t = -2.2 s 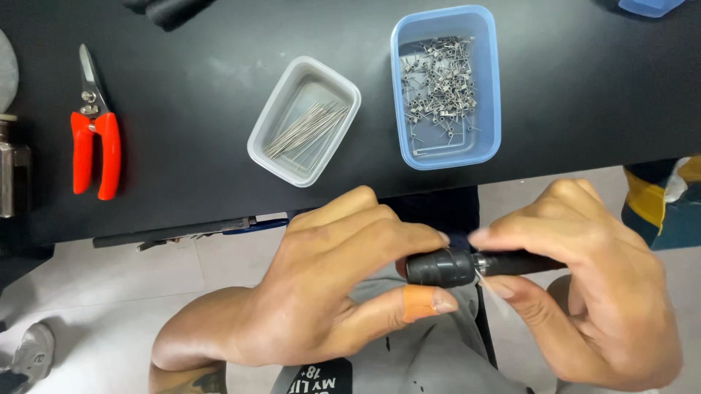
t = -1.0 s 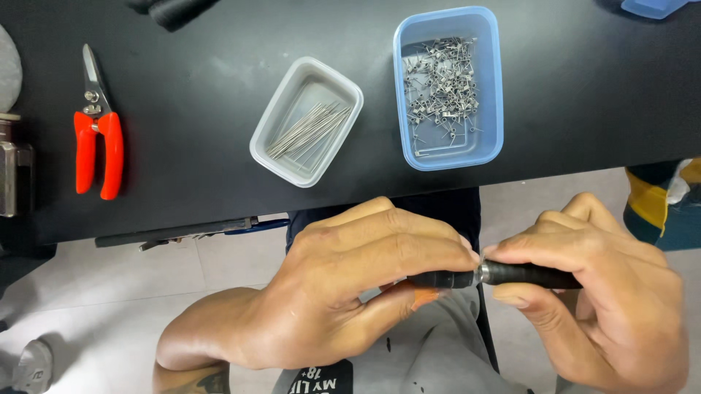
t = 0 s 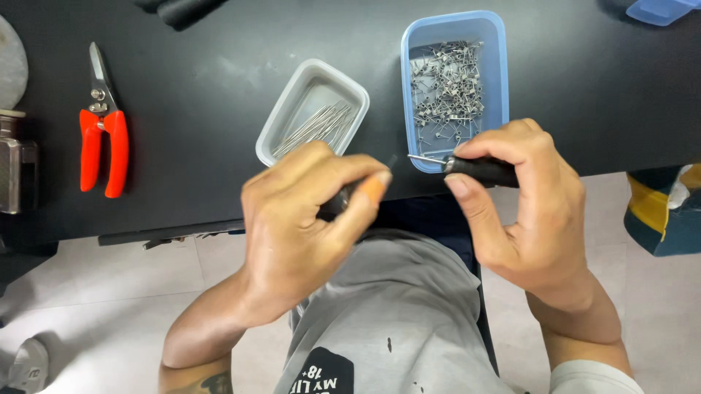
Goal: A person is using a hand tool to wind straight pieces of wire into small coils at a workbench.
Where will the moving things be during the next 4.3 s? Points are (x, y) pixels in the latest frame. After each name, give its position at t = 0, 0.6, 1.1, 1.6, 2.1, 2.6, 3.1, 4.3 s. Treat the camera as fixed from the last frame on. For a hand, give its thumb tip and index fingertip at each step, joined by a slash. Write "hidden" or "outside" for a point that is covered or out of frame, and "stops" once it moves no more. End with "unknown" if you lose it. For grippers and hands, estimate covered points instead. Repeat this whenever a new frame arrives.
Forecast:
black-handled mandrel tool with metal pin: (482, 170) (476, 234) (480, 239) (508, 241) (504, 240) (512, 233) (517, 253) (563, 154)
short black cylindrical winding sleeve: (334, 202) (375, 241) (411, 245) (450, 249) (434, 251) (437, 243) (440, 253) (323, 141)
thin steel wire piece: hidden (423, 275) (439, 278) (455, 281) (472, 285) (475, 253) (478, 254) hidden
left hand: (368, 157)/(370, 163) (434, 250)/(427, 254) (411, 257)/(448, 194) (443, 267)/(442, 226) (444, 284)/(437, 234) (447, 274)/(443, 225) (450, 284)/(443, 244) (346, 162)/(342, 130)
right hand: (461, 171)/(473, 154) (464, 250)/(453, 218) (436, 236)/(467, 220) (472, 251)/(488, 162) (480, 257)/(481, 218) (484, 245)/(482, 203) (495, 271)/(495, 237) (531, 153)/(551, 138)

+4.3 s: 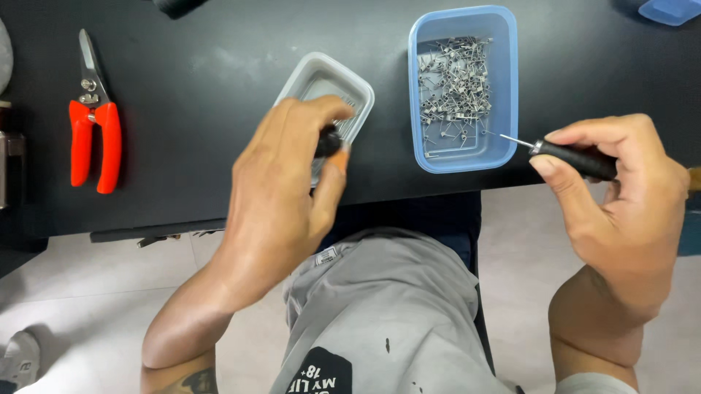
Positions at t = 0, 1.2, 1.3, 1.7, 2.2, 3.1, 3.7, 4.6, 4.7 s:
black-handled mandrel tool with metal pin: (572, 158) (506, 223) (507, 228) (530, 250) (504, 248) (481, 226) (495, 193) (496, 221) (478, 232)
short black cylindrical winding sleeve: (329, 141) (381, 242) (384, 246) (401, 270) (408, 260) (422, 241) (419, 215) (420, 245) (422, 243)
thin steel wire piece: hidden (452, 231) (455, 235) (483, 257) (462, 237) (425, 200) (458, 203) hidden hidden
left hand: (353, 164)/(349, 131) (437, 237)/(425, 244) (436, 242)/(427, 248) (457, 269)/(453, 267) (434, 266)/(479, 203) (403, 236)/(381, 254) (417, 241)/(415, 198) (439, 245)/(436, 216) (420, 227)/(399, 276)
right hand: (539, 156)/(560, 141) (482, 234)/(503, 197) (482, 240)/(502, 202) (496, 265)/(506, 227) (452, 249)/(485, 228) (467, 241)/(439, 226) (475, 201)/(458, 145) (480, 231)/(454, 222) (475, 227)/(443, 219)

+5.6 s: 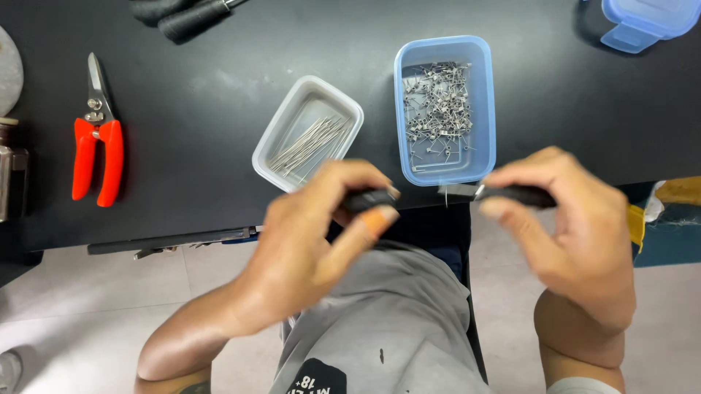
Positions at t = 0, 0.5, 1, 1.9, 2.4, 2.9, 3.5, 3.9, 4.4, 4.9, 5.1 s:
black-handled mandrel tool with metal pin: (513, 195) (490, 181) (466, 218) (492, 229) (500, 243) (491, 243) (500, 255) (503, 261) (506, 272) (498, 265) (536, 181)
short black cylindrical winding sleeve: (367, 200) (364, 219) (361, 239) (409, 236) (434, 242) (430, 268) (433, 258) (439, 275) (427, 272) (424, 263) (347, 189)
thin steel wire piece: hidden hidden (425, 224) (459, 223) (459, 205) (436, 215) (474, 281) (456, 241) (448, 264) (456, 264) (470, 164)
left hand: (393, 224)/(397, 196) (315, 140)/(302, 169) (416, 230)/(408, 234) (398, 256)/(434, 198) (425, 245)/(416, 257) (433, 272)/(427, 246) (437, 290)/(428, 259) (431, 270)/(418, 293) (442, 288)/(427, 298) (438, 294)/(448, 248) (368, 214)/(371, 179)
right hand: (476, 222)/(479, 199) (463, 177)/(473, 164) (446, 226)/(450, 199) (440, 229)/(482, 210) (456, 231)/(486, 226) (467, 256)/(427, 247) (471, 275)/(482, 239) (495, 275)/(449, 270) (497, 275)/(455, 278) (473, 277)/(479, 243) (498, 190)/(514, 172)

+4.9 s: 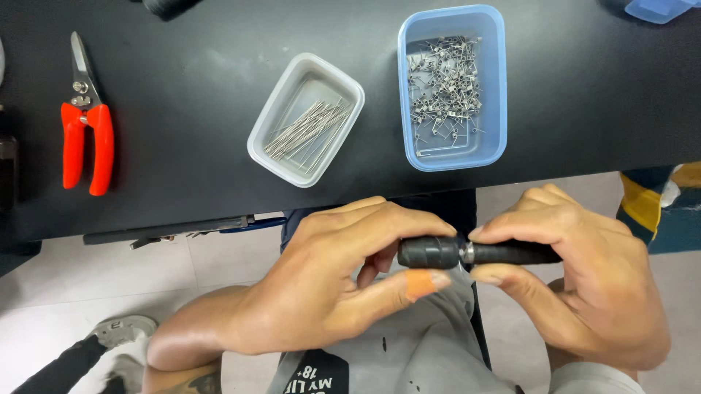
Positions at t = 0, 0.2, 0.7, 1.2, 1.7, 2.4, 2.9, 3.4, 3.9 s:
black-handled mandrel tool with metal pin: (507, 254) (549, 164) (492, 170) (476, 218) (479, 232) (487, 252) (479, 256) (511, 250) (518, 261)
short black cylindrical winding sleeve: (428, 253) (347, 174) (355, 198) (364, 226) (389, 232) (432, 243) (431, 256) (428, 261) (432, 267)
thin steel wire piece: (462, 253) (478, 146) hidden hidden hidden hidden hidden hidden hidden
left hand: (443, 285)/(455, 237) (369, 200)/(372, 163) (322, 125)/(317, 149) (429, 232)/(412, 238) (412, 255)/(454, 196) (396, 228)/(453, 263) (441, 269)/(453, 225) (443, 273)/(453, 226) (453, 293)/(460, 217)
right hand: (480, 266)/(486, 230) (508, 174)/(525, 155) (463, 168)/(479, 152) (459, 229)/(459, 200) (437, 230)/(463, 217) (474, 264)/(438, 218) (485, 261)/(448, 220) (493, 258)/(455, 236) (506, 272)/(458, 249)

